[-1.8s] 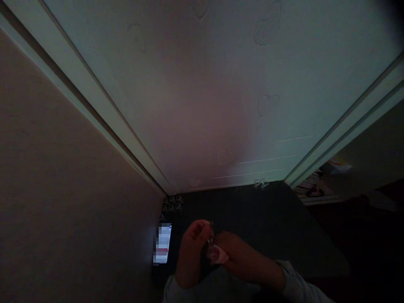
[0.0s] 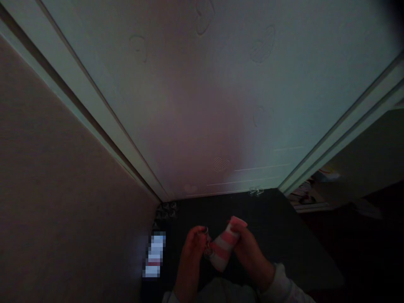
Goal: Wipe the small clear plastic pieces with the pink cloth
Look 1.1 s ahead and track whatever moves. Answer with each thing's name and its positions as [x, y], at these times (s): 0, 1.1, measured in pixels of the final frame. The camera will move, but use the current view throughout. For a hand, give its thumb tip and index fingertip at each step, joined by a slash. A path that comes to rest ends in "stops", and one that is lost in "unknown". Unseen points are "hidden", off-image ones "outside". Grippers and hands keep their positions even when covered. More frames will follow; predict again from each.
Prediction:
pink and white striped cloth: [226, 243] [223, 234]
small clear plastic stemmed cup: [207, 242] [212, 235]
left hand: [203, 234]/[205, 230] [218, 243]/[220, 239]
right hand: [232, 225]/[230, 223] [221, 231]/[220, 230]

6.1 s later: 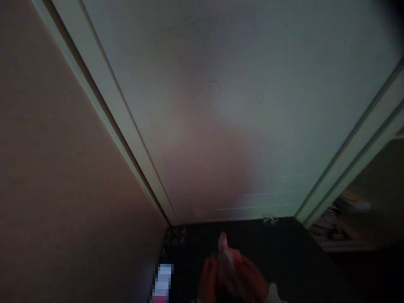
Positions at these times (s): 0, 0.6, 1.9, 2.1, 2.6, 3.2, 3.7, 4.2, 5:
pink and white striped cloth: [229, 265] [229, 239] [239, 264] [234, 264] [228, 276] [234, 294] [231, 274] [228, 261] [229, 262]
small clear plastic stemmed cup: [215, 259] [221, 245] [238, 270] [230, 273] hidden hidden hidden [220, 256] [221, 260]
left hand: [217, 254]/[220, 263] [220, 253]/[217, 236] [229, 272]/[232, 260] [228, 273]/[230, 270] [220, 269]/[223, 274] [229, 276]/[234, 289] [220, 260]/[225, 253] [225, 256]/[221, 254] [227, 267]/[224, 246]
right hand: [233, 259]/[230, 258] [231, 257]/[221, 239] [233, 278]/[228, 260] [234, 289]/[223, 261] [229, 290]/[214, 266] outside [226, 282]/[227, 288] [227, 264]/[224, 266] [219, 257]/[224, 271]

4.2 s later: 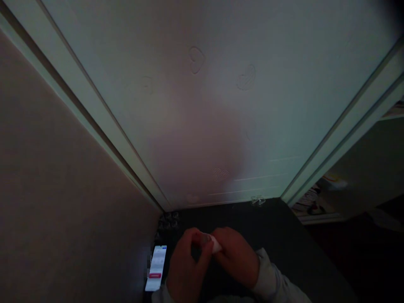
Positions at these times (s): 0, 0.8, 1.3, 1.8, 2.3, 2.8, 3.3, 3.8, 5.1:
pink and white striped cloth: [213, 244] [214, 245] [211, 237] [207, 239] [212, 235] [205, 244] [205, 244] [202, 242] [204, 246]
small clear plastic stemmed cup: [205, 241] [205, 245] [203, 245] [202, 245] [196, 241] [195, 243] [194, 247] hidden hidden
left hand: [208, 241]/[205, 239] [211, 250]/[208, 232] [215, 248]/[211, 236] [206, 247]/[206, 237] [199, 247]/[197, 233] [196, 249]/[195, 230] [198, 249]/[192, 231] [198, 242]/[190, 227] [198, 250]/[200, 246]
right hand: [212, 246]/[210, 248] [205, 241]/[209, 253] [205, 235]/[208, 245] [205, 253]/[201, 247] [206, 250]/[200, 239] [202, 255]/[197, 235] [205, 259]/[198, 236] [204, 252]/[198, 239] [202, 258]/[198, 247]

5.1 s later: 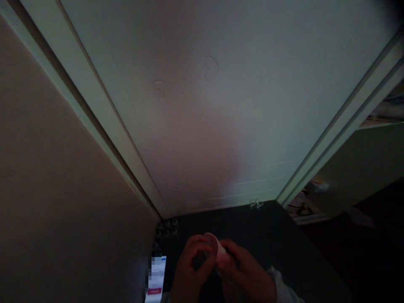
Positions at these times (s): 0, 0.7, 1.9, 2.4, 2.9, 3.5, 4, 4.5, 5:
pink and white striped cloth: [218, 252] hidden hidden hidden [255, 228] [275, 242] [276, 239] [279, 252] [273, 272]
small clear plastic stemmed cup: hidden hidden hidden hidden [237, 237] [258, 230] [288, 237] [292, 273] [260, 258]
left hand: [213, 257]/[213, 252] [175, 264]/[177, 267] unknown

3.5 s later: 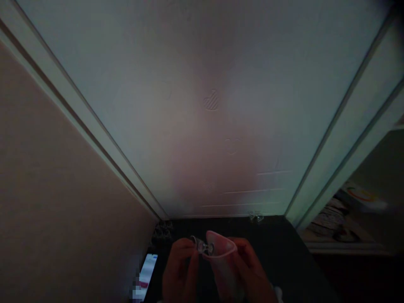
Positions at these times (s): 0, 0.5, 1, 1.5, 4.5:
pink and white striped cloth: [223, 263] [232, 260] [226, 274] [217, 294] hidden
small clear plastic stemmed cup: [203, 247] [230, 261] [227, 301] [202, 275] hidden
left hand: [195, 255]/[197, 257] [231, 286]/[234, 282] outside/[231, 287] [209, 284]/[207, 269] unknown
right hand: [231, 251]/[223, 248] [240, 255]/[223, 251] [228, 268]/[213, 274] [219, 270]/[212, 277] unknown

